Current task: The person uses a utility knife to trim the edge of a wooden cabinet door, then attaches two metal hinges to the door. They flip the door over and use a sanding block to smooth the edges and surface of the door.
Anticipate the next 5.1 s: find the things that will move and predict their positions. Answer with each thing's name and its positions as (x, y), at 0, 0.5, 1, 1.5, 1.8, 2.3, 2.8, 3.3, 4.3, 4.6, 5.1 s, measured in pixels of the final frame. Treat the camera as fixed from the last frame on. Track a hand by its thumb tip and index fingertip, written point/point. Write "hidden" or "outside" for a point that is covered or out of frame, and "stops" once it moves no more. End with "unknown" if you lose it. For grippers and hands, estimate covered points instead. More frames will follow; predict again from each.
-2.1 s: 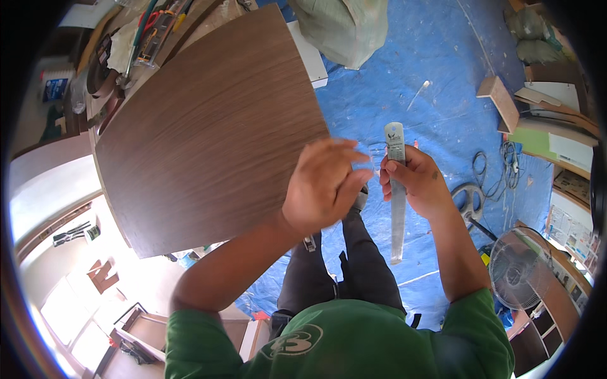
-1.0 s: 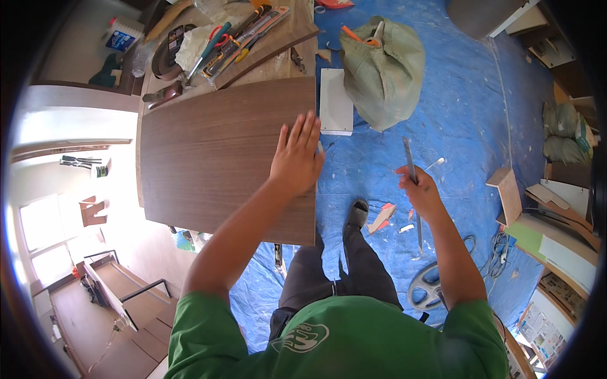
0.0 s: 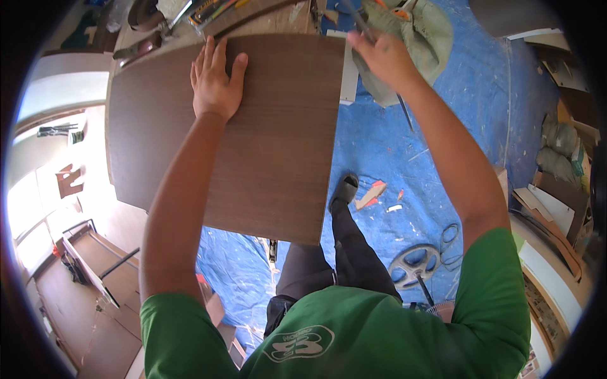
steel ruler: (384, 64) (367, 89) (375, 151) hidden hidden hidden hidden (386, 127) (380, 151) (379, 158) (381, 145)
right hand: (350, 38)/(360, 50) (339, 48)/(346, 65) (349, 142)/(358, 149) (360, 46)/(370, 52) (359, 44)/(367, 46) (358, 45)/(363, 48) (365, 53)/(369, 56) (361, 129)/(353, 123) (354, 60)/(363, 61) (355, 162)/(347, 154) (354, 149)/(349, 142)

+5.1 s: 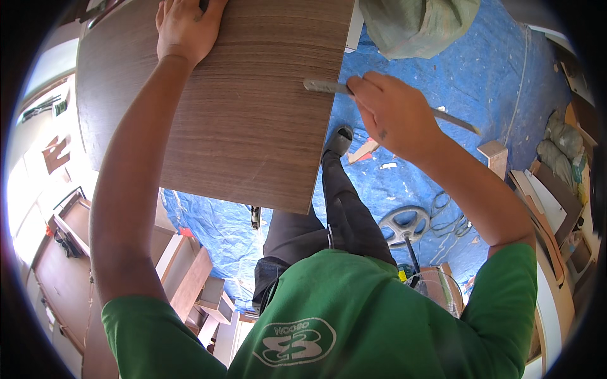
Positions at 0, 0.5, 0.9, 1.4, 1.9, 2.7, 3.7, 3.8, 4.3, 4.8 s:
brown wooden cabinet door: (209, 91) (207, 92) (206, 92) (207, 88) (203, 94) (210, 95) (176, 75) stops
steel ruler: (394, 101) (391, 129) (389, 119) (396, 64) (379, 161) (398, 124) (424, 213) (427, 213) (432, 243) (426, 221)
left hand: outside outside outside outside outside outside (310, 177)/(313, 132) (312, 155)/(320, 104) outside (309, 169)/(309, 129)
right hand: (360, 102)/(354, 93) (358, 128)/(353, 120) (356, 127)/(351, 115) (352, 50)/(367, 57) (336, 164)/(347, 154) (348, 116)/(358, 115) (421, 205)/(417, 207) (426, 207)/(420, 211) (431, 232)/(423, 237) (426, 211)/(418, 218)

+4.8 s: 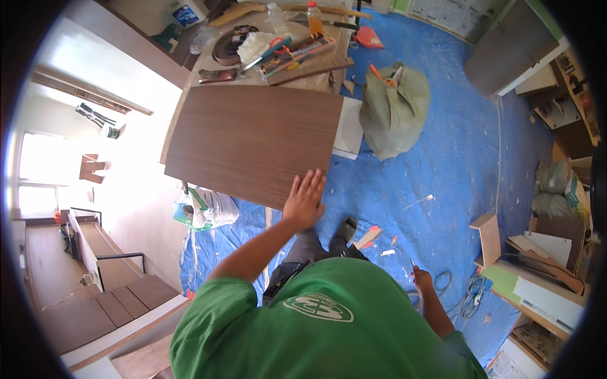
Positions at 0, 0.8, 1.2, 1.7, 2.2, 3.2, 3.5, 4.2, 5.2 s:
steel ruler: (417, 275) (413, 266) (406, 276) (446, 201) (442, 172) (417, 188) (389, 142) (323, 43) (312, 56)
left hand: (320, 204)/(322, 177) (331, 206)/(334, 178) (342, 176)/(340, 148) (341, 115)/(327, 99) (230, 222)/(222, 238) (281, 282)/(281, 285) (284, 276)/(285, 279) (323, 285)/(336, 289) (321, 274)/(328, 276)
right hand: (415, 265)/(411, 275) (412, 254)/(408, 267) (406, 269)/(403, 281) (441, 199)/(442, 210) (435, 167)/(438, 179) (407, 184)/(412, 187) (386, 154)/(392, 157) (328, 62)/(325, 52) (324, 61)/(325, 57)

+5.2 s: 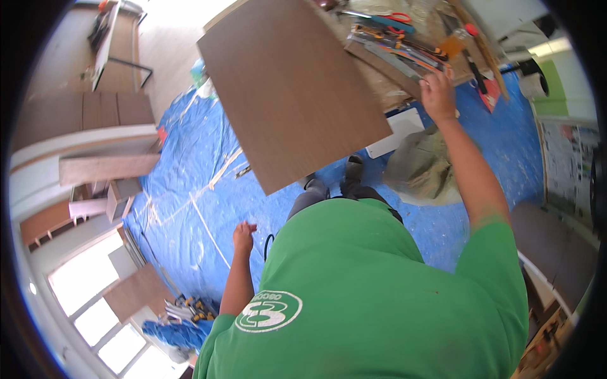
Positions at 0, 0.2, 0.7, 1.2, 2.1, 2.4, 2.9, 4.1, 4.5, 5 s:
brown wooden cabinet door: (289, 90) (289, 90) (290, 95) (291, 94) (290, 96) (288, 87) (288, 83) (282, 80) (277, 73) (275, 57)
left hand: (246, 220)/(250, 225) (251, 204)/(260, 209) (269, 190)/(280, 189) (264, 195)/(269, 191) (266, 194)/(271, 191) (269, 186)/(272, 185) (264, 179)/(272, 179) (255, 164)/(265, 162) (242, 163)/(253, 152) (187, 130)/(207, 100)
right hand: (420, 80)/(427, 78) (387, 126)/(400, 119) (388, 131)/(388, 122) (409, 124)/(407, 136) (391, 141)/(386, 135) (386, 132)/(386, 136) (405, 125)/(410, 137) (376, 101)/(382, 106) (372, 83)/(379, 83) (373, 72)/(367, 79)

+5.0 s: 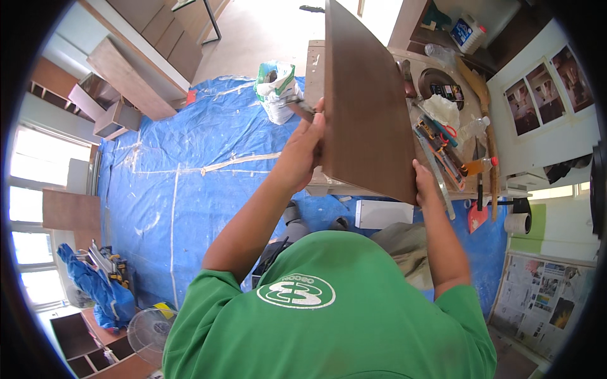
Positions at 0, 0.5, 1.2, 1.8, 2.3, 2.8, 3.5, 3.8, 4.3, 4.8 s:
brown wooden cabinet door: (366, 109) (403, 117) (422, 106) (434, 98) (436, 105) (434, 115) (435, 109) (435, 105) (436, 103) (428, 93)
left hand: (314, 111)/(327, 104) (410, 89)/(391, 97) (451, 73)/(439, 77) (473, 134)/(466, 119) (475, 149)/(478, 104) (341, 183)/(340, 180) (394, 188)/(393, 207) (400, 184)/(399, 202) (379, 183)/(375, 184) (360, 82)/(356, 71)
right hand: (414, 159)/(406, 162) (419, 159)/(406, 162) (425, 157)/(415, 166) (460, 161)/(458, 145) (458, 155)/(470, 134) (464, 140)/(475, 123) (468, 153)/(474, 121) (470, 151)/(473, 119) (470, 154)/(479, 127) (469, 155)/(487, 142)

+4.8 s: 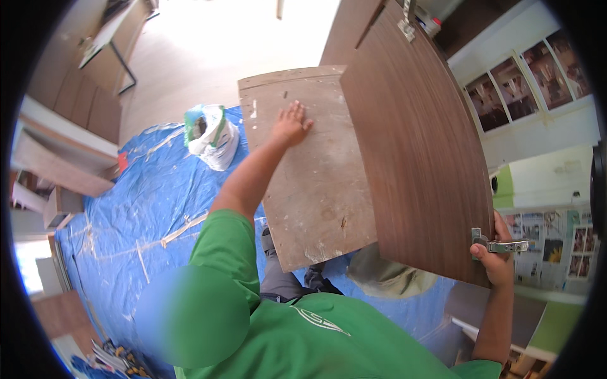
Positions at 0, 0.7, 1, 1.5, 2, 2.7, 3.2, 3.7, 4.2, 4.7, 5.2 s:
brown wooden cabinet door: (417, 156) (415, 156) (432, 170) (453, 198) (433, 168) (373, 170) (329, 187) (321, 186) (312, 180) stops
left hand: (310, 122)/(300, 106) (233, 139)/(235, 155) (334, 229)/(333, 238) (359, 238)/(358, 244) (367, 187)/(378, 192) (296, 200)/(292, 202) (266, 223)/(257, 228) (261, 220)/(251, 225) (253, 216)/(244, 225) (248, 216)/(251, 226) (253, 219)/(246, 225)
right hand: (473, 247)/(483, 207) (474, 250)/(485, 210) (477, 240)/(488, 201) (481, 220)/(481, 187) (506, 192)/(501, 179) (460, 224)/(452, 188) (406, 226)/(394, 202) (389, 218)/(378, 197) (383, 215)/(372, 200) (384, 212)/(374, 216) (372, 221)/(377, 225)

